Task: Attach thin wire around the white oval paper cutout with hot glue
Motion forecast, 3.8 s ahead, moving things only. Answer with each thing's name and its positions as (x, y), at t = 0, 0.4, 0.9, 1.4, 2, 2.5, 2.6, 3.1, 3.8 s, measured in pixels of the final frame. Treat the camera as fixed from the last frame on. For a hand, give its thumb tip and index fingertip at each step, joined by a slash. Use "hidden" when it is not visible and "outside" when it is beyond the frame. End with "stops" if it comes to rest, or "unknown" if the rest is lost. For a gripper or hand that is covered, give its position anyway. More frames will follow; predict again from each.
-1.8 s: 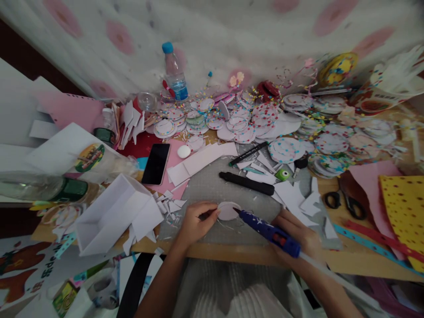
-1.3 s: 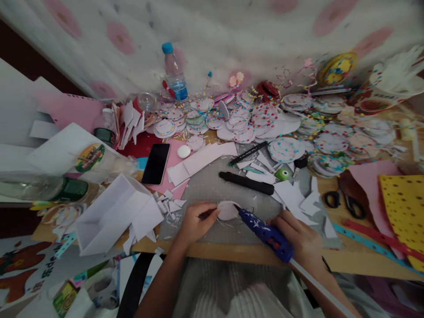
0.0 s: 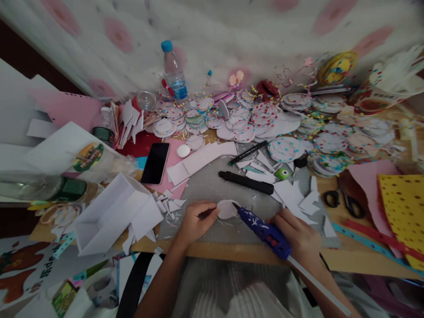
blue hot glue gun: (266, 233) (272, 232) (267, 229) (267, 225) (273, 224) (283, 220) (281, 222) (271, 225) (269, 226)
right hand: (270, 224)/(270, 227) (274, 229)/(272, 230) (269, 227)/(268, 227) (270, 227)/(269, 226) (269, 224)/(273, 227) (275, 218)/(282, 225) (273, 221)/(281, 227) (269, 223)/(274, 229) (265, 225)/(270, 230)

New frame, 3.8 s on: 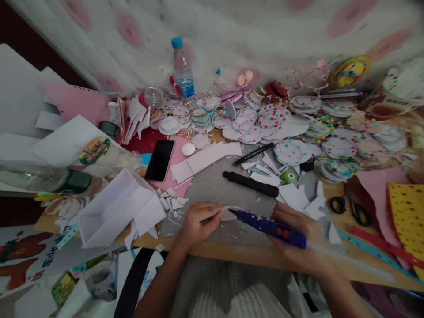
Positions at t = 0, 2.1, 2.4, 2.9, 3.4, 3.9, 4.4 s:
blue hot glue gun: (273, 229) hidden (370, 220) (351, 219) stops
white oval paper cutout with thin wire: (229, 214) (227, 206) (214, 213) (199, 223) (211, 213) (218, 218) (212, 202)
left hand: (220, 214)/(228, 209) (217, 199)/(217, 203) (202, 209)/(203, 219) (185, 224)/(187, 234) (201, 219)/(205, 231) (209, 213)/(213, 217) (204, 197)/(207, 201)

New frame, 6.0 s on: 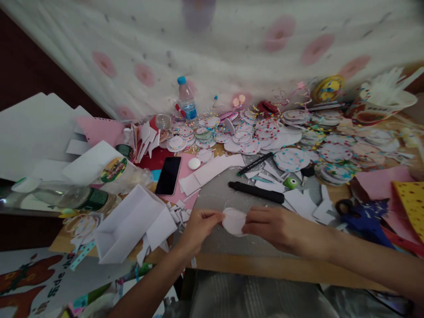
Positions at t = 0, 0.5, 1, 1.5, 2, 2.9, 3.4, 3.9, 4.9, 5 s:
white oval paper cutout with thin wire: (235, 222) (226, 213) (238, 221) (238, 219) (239, 220) (240, 225) (240, 225) (226, 203) (231, 209) (232, 209)
left hand: (227, 213)/(228, 222) (216, 209)/(218, 216) (229, 217)/(231, 222) (229, 214)/(231, 220) (229, 214)/(231, 221) (231, 217)/(232, 227) (230, 215)/(232, 226) (217, 206)/(219, 209) (223, 213)/(226, 218) (224, 213)/(227, 219)
right hand: (259, 226)/(243, 238) (263, 224)/(247, 218) (253, 211)/(244, 206) (254, 209)/(239, 206) (251, 204)/(242, 205) (249, 211)/(238, 215) (254, 207)/(237, 217) (260, 219)/(246, 210) (245, 226)/(239, 234) (246, 228)/(239, 236)

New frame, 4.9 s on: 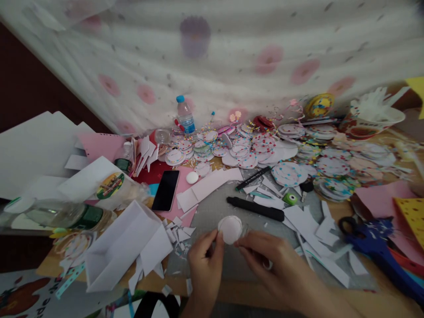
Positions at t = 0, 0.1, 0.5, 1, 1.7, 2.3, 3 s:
right hand: (244, 251)/(238, 260) (246, 253)/(238, 261) (239, 252)/(234, 259) (249, 230)/(241, 225) (245, 233)/(232, 228) (248, 231)/(234, 227) (262, 245)/(252, 242)

